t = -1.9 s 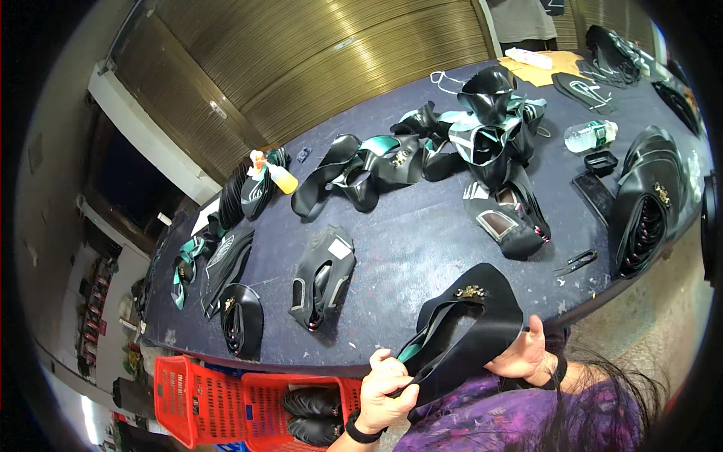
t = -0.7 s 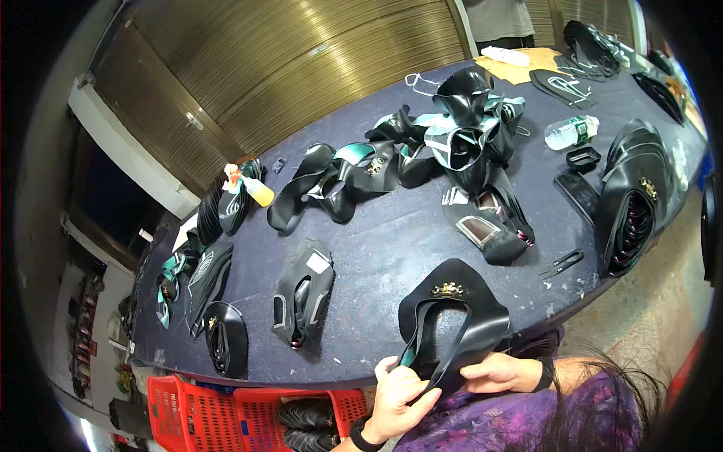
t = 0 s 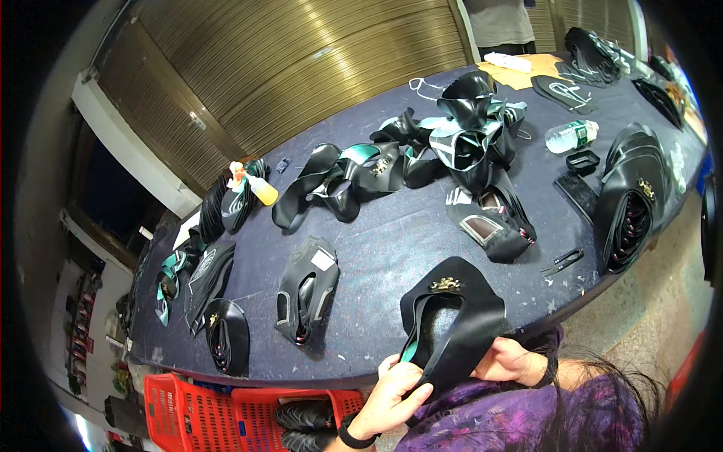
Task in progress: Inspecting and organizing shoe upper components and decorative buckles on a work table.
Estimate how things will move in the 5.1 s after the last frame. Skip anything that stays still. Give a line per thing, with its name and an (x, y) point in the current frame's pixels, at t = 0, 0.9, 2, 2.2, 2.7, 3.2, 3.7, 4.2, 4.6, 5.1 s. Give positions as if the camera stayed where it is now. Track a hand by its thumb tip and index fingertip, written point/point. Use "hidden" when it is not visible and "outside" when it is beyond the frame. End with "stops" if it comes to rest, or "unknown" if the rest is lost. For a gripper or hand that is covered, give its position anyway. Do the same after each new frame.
black leather shoe upper with gold buckle: (454, 319) (461, 331) (467, 291) (474, 284) (480, 288) (490, 288) (494, 291) (492, 298) (487, 307) (497, 353)
left hand: (430, 392)/(427, 382) (434, 382)/(434, 376) (475, 365)/(485, 349) (477, 358)/(492, 334) (477, 327)/(481, 322) (488, 325)/(489, 320) (492, 336)/(497, 324) (459, 329)/(448, 300) (469, 324)/(469, 306) (451, 372)/(467, 337)
right hand: (484, 334)/(456, 339) (488, 337)/(464, 333) (516, 329)/(520, 290) (504, 382)/(511, 364) (500, 375)/(508, 370) (525, 359)/(545, 348) (536, 350)/(538, 342) (507, 352)/(504, 328) (499, 360)/(501, 337) (531, 341)/(531, 312)

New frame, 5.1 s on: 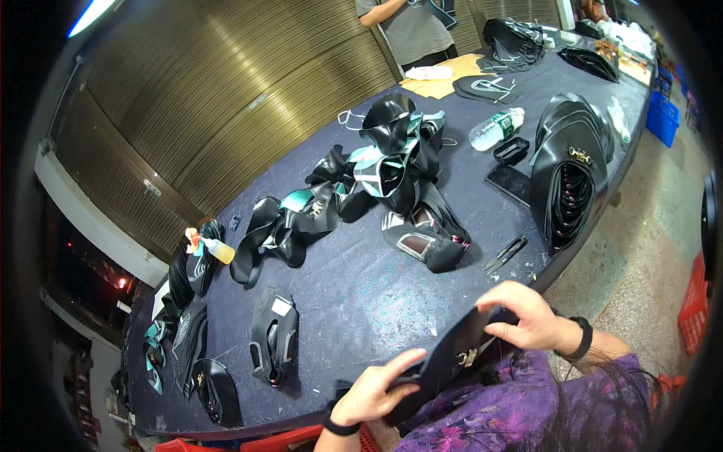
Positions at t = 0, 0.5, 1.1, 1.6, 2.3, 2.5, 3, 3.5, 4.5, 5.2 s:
black leather shoe upper with gold buckle: (452, 356) (444, 380) (445, 383) (446, 372) (414, 325) (418, 326) (444, 343) (440, 333) (412, 323) (419, 312)
left hand: (414, 382)/(419, 347) (413, 416)/(425, 394) (422, 426)/(436, 413) (401, 418)/(418, 391) (373, 343)/(371, 329) (375, 345)/(372, 329) (410, 359)/(417, 327) (398, 352)/(398, 322) (365, 346)/(360, 321) (383, 338)/(386, 316)
right hand: (484, 338)/(475, 311) (490, 366)/(480, 361) (496, 379)/(489, 370) (500, 371)/(492, 366) (452, 307)/(433, 292) (460, 279)/(442, 298) (478, 310)/(456, 326) (513, 272)/(472, 285) (450, 281)/(430, 281) (443, 277)/(433, 263)

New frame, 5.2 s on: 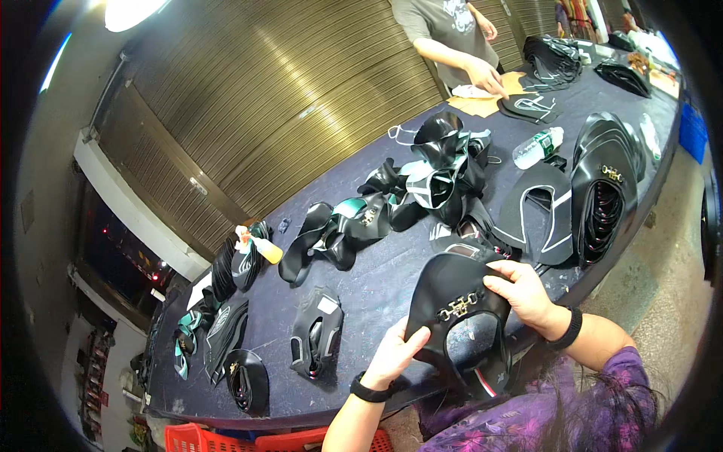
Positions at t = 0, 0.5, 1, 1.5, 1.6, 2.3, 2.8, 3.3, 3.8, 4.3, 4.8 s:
black leather shoe upper with gold buckle: (460, 316) (475, 322) (476, 326) (465, 327) (451, 351) (454, 316) (453, 319) (451, 321) (454, 319) stops
left hand: (424, 338)/(429, 319) (427, 326)/(438, 305) (439, 337)/(442, 314) (425, 338)/(433, 327) (409, 340)/(423, 324) (451, 376)/(455, 340) (451, 363)/(451, 337) (450, 360)/(450, 325) (436, 380)/(451, 343) (437, 385)/(440, 342) (448, 382)/(461, 343)
right hand: (485, 284)/(476, 272) (500, 301)/(478, 300) (510, 306)/(482, 312) (507, 320)/(463, 302) (500, 330)/(452, 319) (477, 373)/(461, 339) (475, 346)/(462, 334) (472, 335)/(464, 329) (486, 373)/(462, 355) (458, 383)/(438, 367) (473, 383)/(457, 375)

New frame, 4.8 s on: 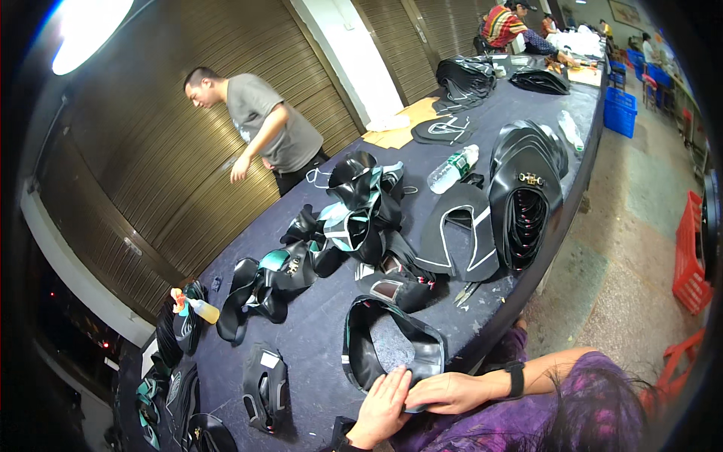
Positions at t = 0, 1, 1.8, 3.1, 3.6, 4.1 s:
black leather shoe upper with gold buckle: (393, 348) (373, 375) (373, 370) (390, 369) (384, 366) (356, 327)
left hand: (406, 411)/(407, 373) (343, 432)/(361, 416) (388, 414)/(392, 390) (445, 372)/(423, 347) (449, 382)/(429, 352) (439, 388)/(408, 370)
right hand: (430, 408)/(410, 404) (428, 369)/(408, 363) (429, 350)/(417, 342) (451, 345)/(447, 338) (457, 345)/(451, 336) (434, 368)/(433, 359)

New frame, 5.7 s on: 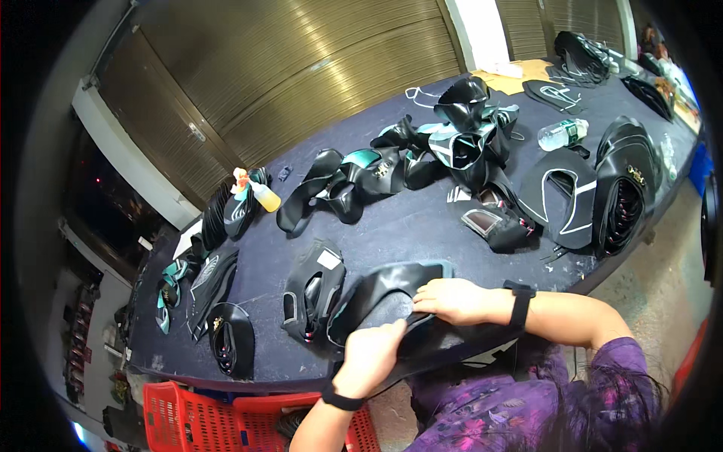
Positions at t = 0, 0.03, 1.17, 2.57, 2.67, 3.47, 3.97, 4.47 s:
black leather shoe upper with gold buckle: (390, 307) (392, 310) (448, 290) (459, 316) (460, 317) (456, 321) (497, 336) (498, 334)
left hand: (399, 338)/(396, 330) (393, 335)/(391, 327) (380, 295)/(401, 299) (416, 315)/(425, 309) (416, 315)/(426, 309) (433, 330)/(441, 306) (471, 358)/(496, 332) (479, 362)/(502, 333)
right hand: (428, 319)/(417, 306) (428, 317)/(417, 306) (499, 290)/(465, 288) (482, 292)/(467, 272) (480, 286)/(467, 275) (493, 279)/(482, 267) (530, 339)/(516, 325) (520, 344)/(510, 330)

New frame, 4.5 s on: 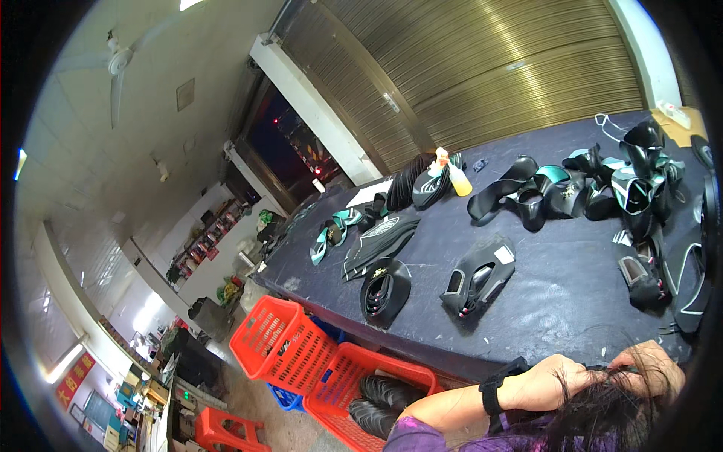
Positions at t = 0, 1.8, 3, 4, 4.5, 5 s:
black leather shoe upper with gold buckle: (601, 373) (615, 410) (575, 337) (589, 319) (600, 332) (597, 337)
left hand: (574, 392)/(604, 373) (585, 424)/(582, 424) (555, 314)/(560, 302) (550, 312)/(558, 298) (557, 387)/(569, 350) (550, 422)/(556, 406)
right hand: (610, 389)/(611, 373) (605, 390)/(607, 387) (613, 308)/(595, 301) (626, 332)/(602, 326) (618, 327)/(601, 319) (619, 345)/(613, 336)

